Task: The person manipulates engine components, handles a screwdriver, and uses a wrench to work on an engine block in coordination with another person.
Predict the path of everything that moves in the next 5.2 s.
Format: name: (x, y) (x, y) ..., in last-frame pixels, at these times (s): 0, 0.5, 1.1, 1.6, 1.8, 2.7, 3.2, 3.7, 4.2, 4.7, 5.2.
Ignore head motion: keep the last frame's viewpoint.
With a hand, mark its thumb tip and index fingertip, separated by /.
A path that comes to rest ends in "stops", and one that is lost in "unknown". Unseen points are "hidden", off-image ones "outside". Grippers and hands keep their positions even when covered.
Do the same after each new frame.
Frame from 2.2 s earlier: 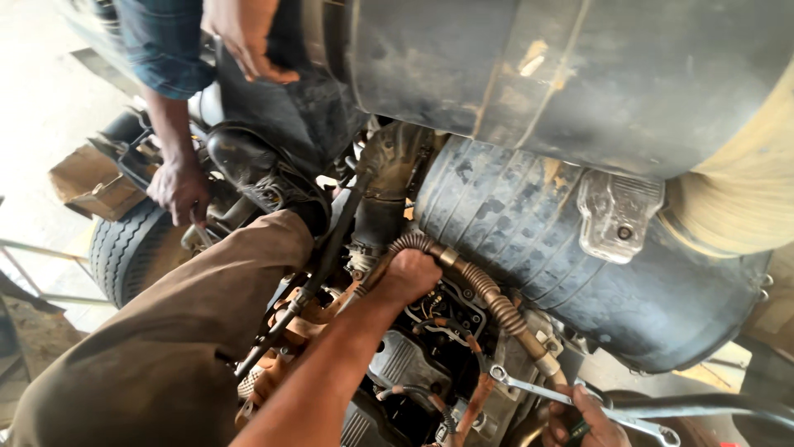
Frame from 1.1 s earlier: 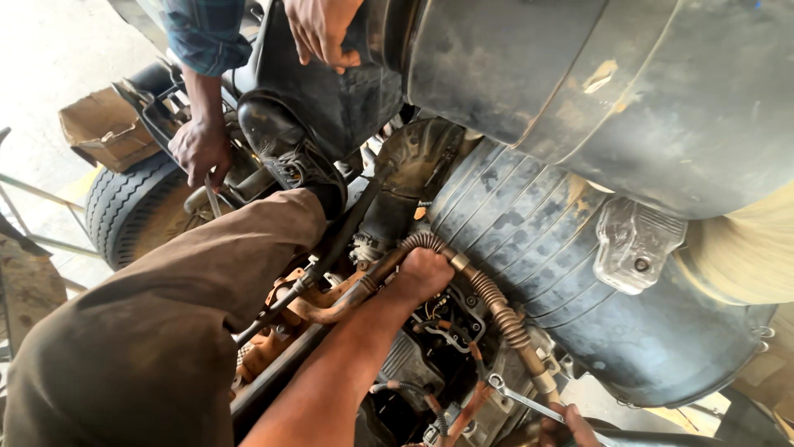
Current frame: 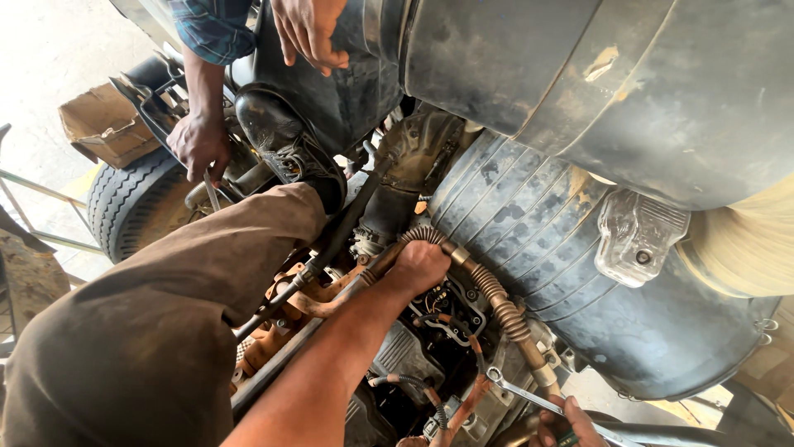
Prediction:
silver double-ended ring wrench: (573, 416) (570, 419) (566, 418) (567, 425) (568, 425) (553, 430) (532, 443) outside outside (555, 433) (555, 427)
green-handled screwdriver: (564, 441) (561, 445) (556, 446) outside outside outside hidden hidden hidden outside outside
left hand: (436, 266)/(434, 267) (434, 275)/(429, 276) (438, 265)/(437, 270) (441, 264)/(435, 268) (448, 268)/(438, 268) (435, 260)/(433, 261) (440, 270)/(427, 266) (439, 273)/(428, 265) (438, 270)/(425, 262) (442, 267)/(432, 267) (423, 274)/(417, 275)
right hand: (573, 404)/(547, 402) (571, 411)/(546, 407) (567, 407)/(545, 405) (570, 410)/(548, 408) (570, 412)/(548, 409) (556, 419)/(535, 415) (538, 424)/(513, 425) (511, 443)/(492, 444) (523, 435)/(503, 433) (555, 421)/(536, 416) (558, 417)/(540, 410)

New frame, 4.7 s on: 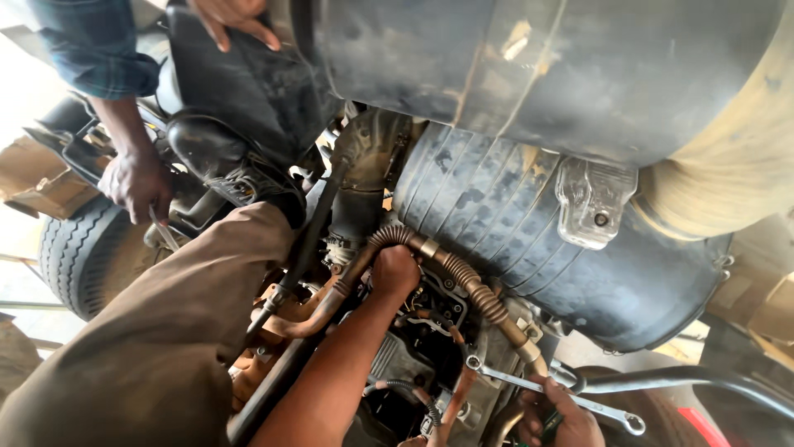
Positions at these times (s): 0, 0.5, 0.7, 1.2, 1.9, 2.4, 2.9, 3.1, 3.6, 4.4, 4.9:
silver double-ended ring wrench: (555, 392) (551, 388) (559, 386) (567, 385) (393, 297) (393, 298) (397, 296) (399, 295) (396, 304) (390, 320) (395, 310)
green-handled screwdriver: (547, 428) (527, 445) (531, 445) outside outside outside outside outside outside outside outside
left hand: (417, 259)/(408, 260) (402, 269)/(398, 271) (397, 255)/(395, 263) (408, 265)/(405, 265) (380, 311)/(388, 309) (401, 300)/(383, 305) (408, 300)/(380, 297) (409, 303)/(378, 301) (394, 297)/(377, 298) (382, 309)/(368, 317) (393, 305)/(376, 308)
right hand: (552, 381)/(534, 380) (551, 378)/(534, 375) (560, 379)/(540, 373) (566, 380)/(545, 367) (544, 410)/(522, 398) (553, 389)/(529, 383) (555, 392)/(531, 386) (554, 391)/(529, 385) (549, 389)/(524, 383) (542, 391)/(520, 383) (554, 390)/(530, 382)

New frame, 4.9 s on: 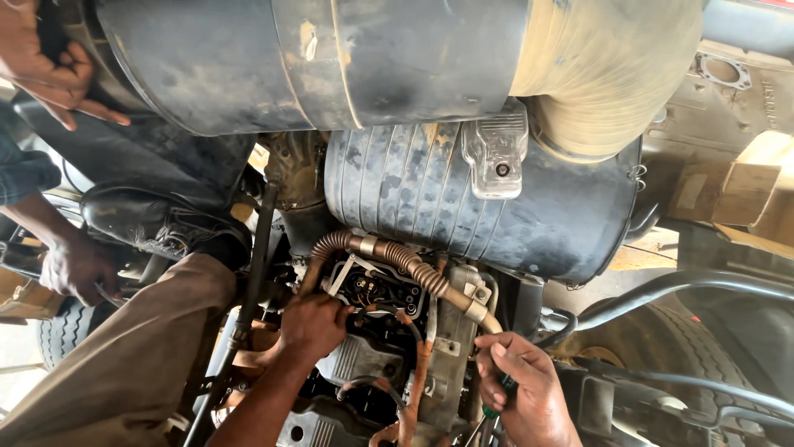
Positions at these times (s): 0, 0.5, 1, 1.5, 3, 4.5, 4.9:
silver double-ended ring wrench: (355, 310) (354, 294) (361, 289) (360, 294) (361, 296) (363, 301) (354, 302)
green-handled screwdriver: (490, 410) (490, 412) (509, 388) (460, 310) (453, 306) (438, 301) (426, 300)
left hand: (350, 306)/(337, 314) (357, 290)/(338, 297) (361, 284)/(341, 291) (353, 293)/(338, 308) (354, 294)/(344, 297) (359, 301)/(347, 311) (352, 301)/(341, 306)
right hand: (501, 347)/(481, 345) (498, 347)/(479, 345) (546, 396)/(542, 353) (468, 311)/(484, 298) (459, 315)/(466, 310) (446, 301)/(445, 293) (430, 297)/(432, 288)

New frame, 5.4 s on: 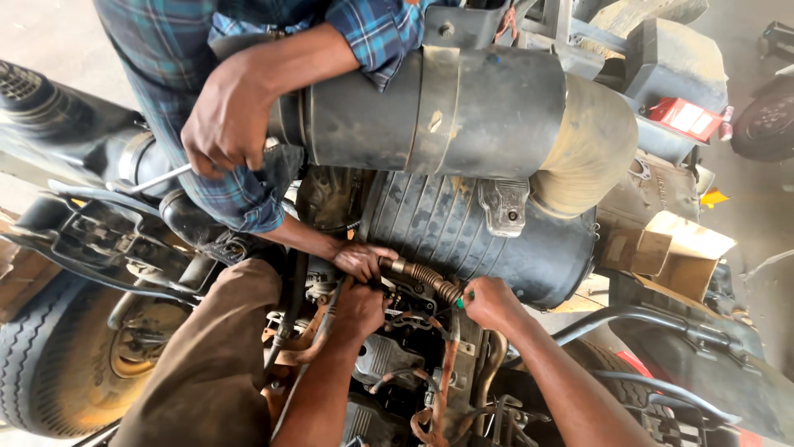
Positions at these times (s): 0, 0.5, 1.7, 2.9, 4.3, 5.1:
left hand: (389, 301)/(378, 303) (384, 302)/(378, 297) (388, 291)/(381, 295) (394, 296)/(384, 297) (392, 293)/(387, 296) (391, 287)/(389, 283)

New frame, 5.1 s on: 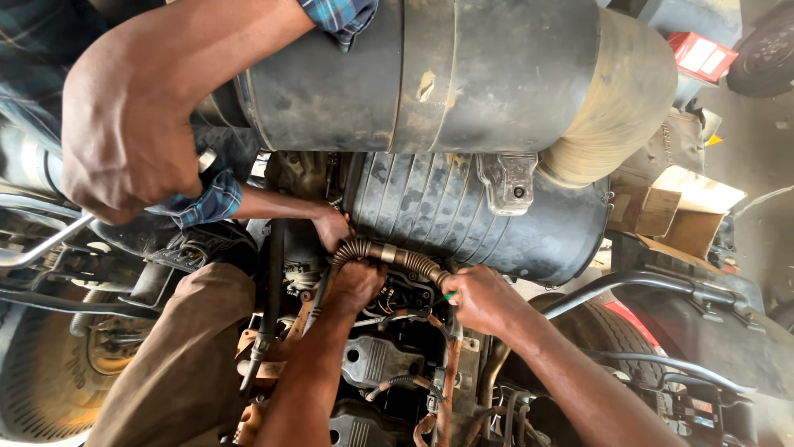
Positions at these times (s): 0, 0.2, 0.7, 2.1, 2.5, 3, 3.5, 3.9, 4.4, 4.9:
silver double-ended ring wrench: (378, 320) (378, 320) (378, 320) (378, 320) (378, 320) (378, 320) (378, 320) (371, 314) (379, 321) (377, 296)
left hand: (372, 277)/(369, 273) (381, 273)/(368, 286) (384, 268)/(375, 266) (373, 268)/(370, 272) (373, 267)/(371, 273) (373, 267)/(370, 273) (377, 274)/(366, 282) (351, 325)/(353, 325) (367, 327)/(365, 327) (359, 300)/(356, 305)

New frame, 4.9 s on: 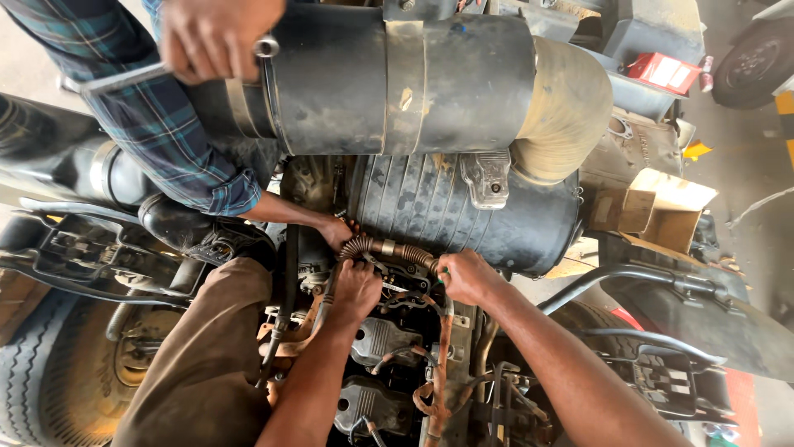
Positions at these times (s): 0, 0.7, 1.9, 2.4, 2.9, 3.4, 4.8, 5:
silver double-ended ring wrench: (383, 286) (391, 301) (396, 302) (397, 302) (394, 303) (391, 301) (376, 286) (373, 285)
left hand: (368, 288)/(364, 293) (373, 303)/(369, 308) (378, 305)/(370, 304) (376, 307)/(370, 305) (376, 307)/(371, 307) (373, 303)/(367, 304) (371, 279)/(370, 279) (372, 282)/(369, 283)

